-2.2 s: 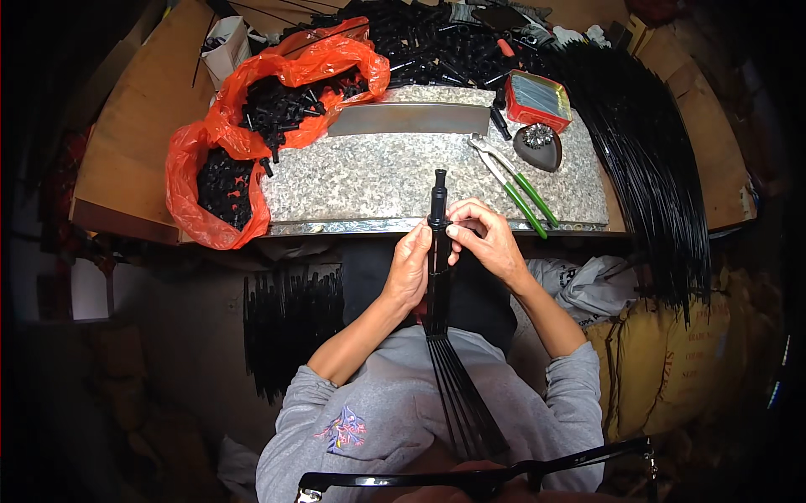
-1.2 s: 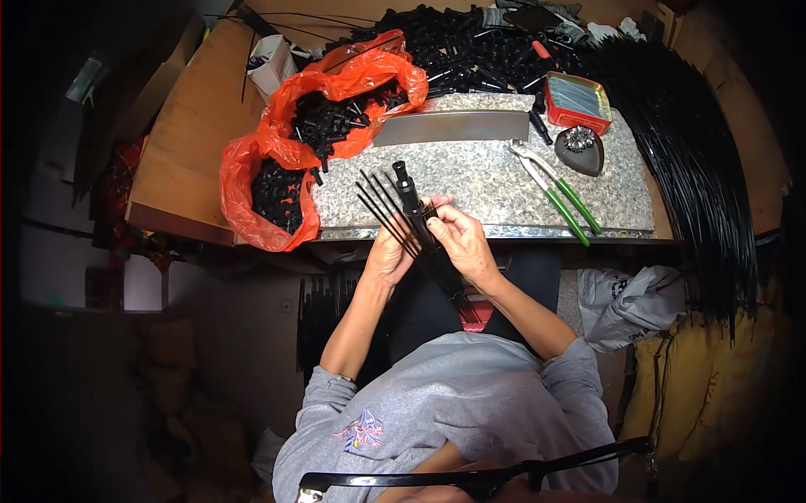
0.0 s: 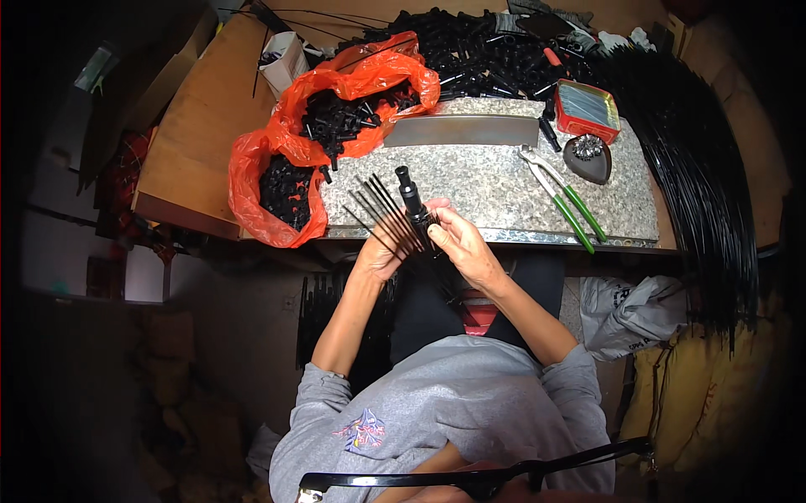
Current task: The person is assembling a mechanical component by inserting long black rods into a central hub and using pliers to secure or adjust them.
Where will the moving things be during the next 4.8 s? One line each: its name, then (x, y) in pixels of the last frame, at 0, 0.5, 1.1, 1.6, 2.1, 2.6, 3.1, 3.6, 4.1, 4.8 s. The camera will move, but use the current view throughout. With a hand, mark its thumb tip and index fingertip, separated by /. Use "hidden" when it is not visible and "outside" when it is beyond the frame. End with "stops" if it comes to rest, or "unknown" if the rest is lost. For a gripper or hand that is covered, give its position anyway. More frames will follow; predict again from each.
black rod bundle with hub: (424, 240) (417, 248) (420, 249) (419, 256) (417, 259) (415, 256) (419, 257) (417, 256) (420, 255) (426, 255)
left hand: (417, 214)/(437, 202) (414, 225)/(414, 213) (415, 230)/(414, 215) (419, 237)/(417, 216) (423, 236)/(424, 218) (419, 230)/(422, 213) (417, 241)/(428, 224) (413, 235)/(433, 221) (419, 231)/(435, 220) (424, 234)/(432, 217)
right hand: (427, 228)/(417, 219) (424, 236)/(419, 233) (427, 237)/(421, 238) (424, 248)/(422, 238) (420, 247)/(424, 234) (419, 246)/(431, 241) (425, 245)/(427, 229) (423, 249)/(418, 221) (427, 239)/(419, 215) (433, 249)/(434, 230)

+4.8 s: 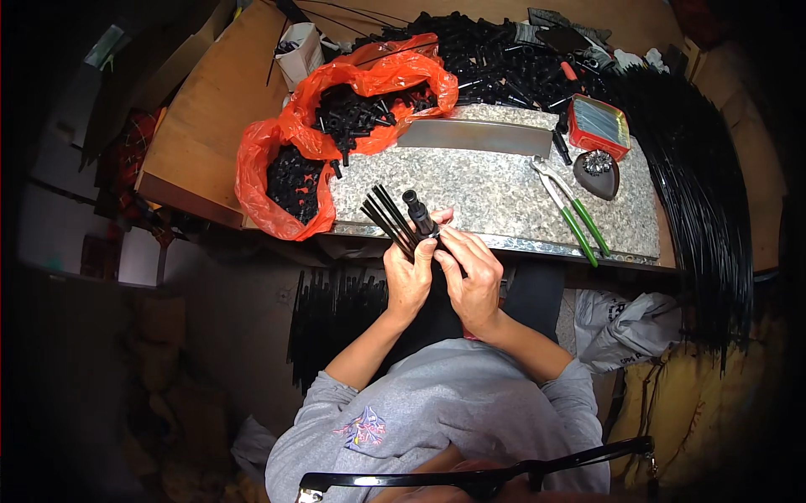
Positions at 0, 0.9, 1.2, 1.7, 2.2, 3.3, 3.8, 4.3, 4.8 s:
black rod bundle with hub: (435, 258) (474, 238) (475, 235) (463, 225) (451, 223) (461, 228) (448, 233) (464, 233) (454, 235)
green-handled pliers: (565, 206) (565, 206) (565, 206) (562, 205) (529, 278) (531, 251) (517, 264) (523, 280) (525, 272)
left hand: (436, 236)/(443, 220) (467, 229)/(486, 238) (473, 228)/(487, 243) (459, 217)/(476, 232) (447, 213)/(470, 222) (463, 224)/(488, 221) (448, 228)/(476, 226) (463, 233)/(489, 229) (455, 234)/(479, 228)
right hand: (442, 252)/(445, 233) (494, 237)/(498, 211) (502, 236)/(507, 215) (568, 221)/(584, 220) (537, 302)/(549, 290) (556, 277)/(560, 253) (538, 304)/(553, 266) (550, 296)/(534, 310) (554, 302)/(561, 251)

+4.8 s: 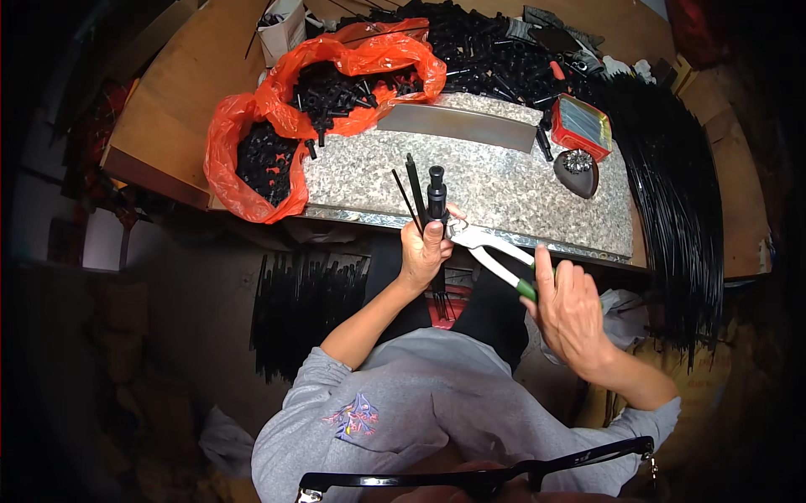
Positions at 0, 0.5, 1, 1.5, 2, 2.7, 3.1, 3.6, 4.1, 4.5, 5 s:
black rod bundle with hub: (436, 224) (439, 230) (442, 224) (452, 227) (447, 219) (447, 230) (446, 229) (448, 232) (447, 230) (445, 232) (442, 223)
green-handled pliers: (508, 264) (496, 288) (501, 276) (518, 274) (507, 283) (515, 276) (522, 266) (523, 259) (525, 257) (522, 258) (518, 261)
left hand: (438, 222)/(460, 217) (432, 230)/(466, 228) (431, 222)/(469, 223) (452, 229)/(480, 224) (451, 222)/(461, 231) (448, 238)/(460, 237) (449, 237)/(460, 236) (449, 241)/(460, 239) (448, 241)/(459, 239) (449, 236)/(460, 247) (444, 224)/(453, 242)
right hand: (533, 295)/(544, 246) (510, 319)/(486, 326) (510, 309)/(512, 316) (523, 303)/(539, 303) (516, 318)/(488, 316) (525, 312)/(521, 312) (560, 294)/(547, 254) (565, 281)/(552, 239) (560, 276)/(564, 257) (550, 301)/(545, 260) (549, 300)/(553, 262)

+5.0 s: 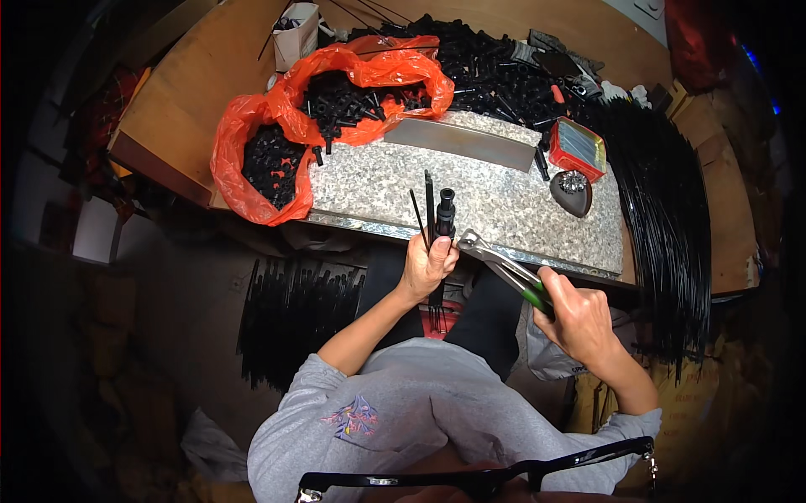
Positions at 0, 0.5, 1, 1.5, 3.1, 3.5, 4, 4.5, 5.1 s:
black rod bundle with hub: (442, 235) (443, 232) (446, 239) (449, 241) (464, 242) (450, 232) (455, 238) (461, 243) (463, 239)
green-handled pliers: (514, 273) (507, 283) (507, 287) (515, 279) (517, 273) (532, 243) (568, 161) (560, 157) (592, 185)
left hand: (444, 236)/(451, 254) (438, 227)/(467, 225) (442, 228)/(469, 240) (445, 232)/(477, 237) (463, 241)/(489, 246) (455, 228)/(471, 225) unknown
right hand: (542, 310)/(546, 274) (524, 331)/(531, 297) (538, 315)/(523, 299) (542, 304)/(544, 276) (523, 281)/(536, 275) (526, 256)/(539, 258) (573, 179)/(582, 170) (572, 178)/(578, 165) (568, 192)/(574, 192)

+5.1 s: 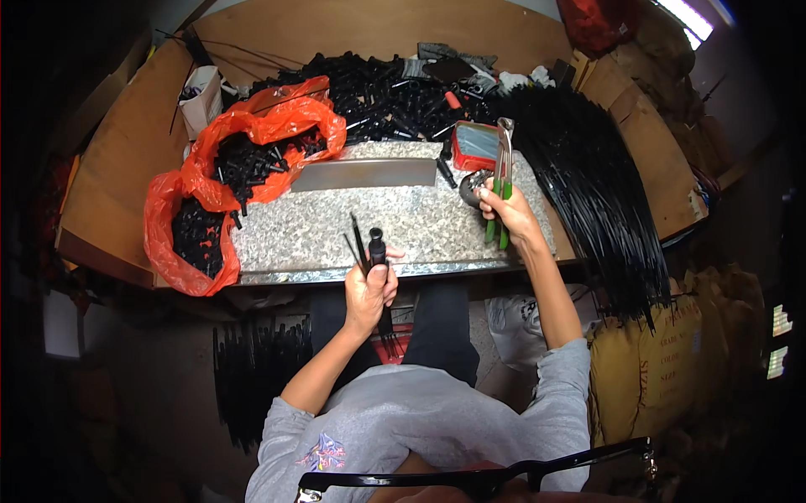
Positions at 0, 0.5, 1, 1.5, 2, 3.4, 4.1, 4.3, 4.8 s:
black rod bundle with hub: (378, 268) (375, 274) (373, 276) (363, 273) (361, 270) (350, 271) (354, 268) (353, 267) (365, 281)
green-handled pliers: (501, 179) (436, 233) (449, 244) (431, 247) (433, 241) (424, 279) (433, 267) (430, 269) (441, 291)
left hand: (379, 264)/(399, 255) (402, 271)/(396, 256) (394, 276)/(398, 253) (352, 266)/(382, 244) (352, 266)/(381, 244) (336, 263)/(378, 263) (344, 261)/(383, 262) (345, 258)/(381, 257) (400, 294)/(385, 259)
right hand: (478, 192)/(485, 190) (404, 268)/(413, 261) (402, 273)/(415, 265) (386, 267)/(400, 260) (385, 265)/(399, 257) (442, 283)/(451, 275) (457, 273)/(455, 257) (449, 275)/(453, 261) (446, 311)/(457, 306)

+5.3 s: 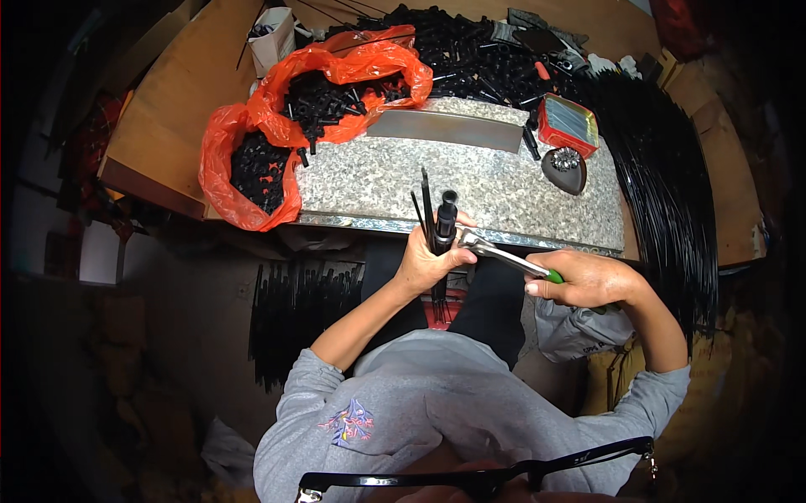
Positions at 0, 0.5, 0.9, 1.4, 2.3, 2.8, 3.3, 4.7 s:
black rod bundle with hub: (442, 241) (426, 235) (391, 252) (477, 298) (482, 255) (483, 250) (483, 241) (486, 250)
green-handled pliers: (524, 264) (506, 268) (533, 206) (553, 225) (553, 225) (553, 225) (553, 225) hidden
left hand: (475, 258)/(466, 228) (463, 251)/(450, 227) (422, 238)/(416, 238) (369, 241)/(374, 254) (507, 220)/(502, 175) (498, 200)/(498, 173) (505, 190)/(482, 175) (269, 166)/(262, 162)
right hand: (528, 289)/(537, 286) (496, 289)/(508, 296) (528, 229)/(547, 220) (538, 344)/(542, 287) (478, 264)/(483, 240) (503, 204)/(502, 193) (504, 193)/(518, 192) (508, 212)/(505, 196)

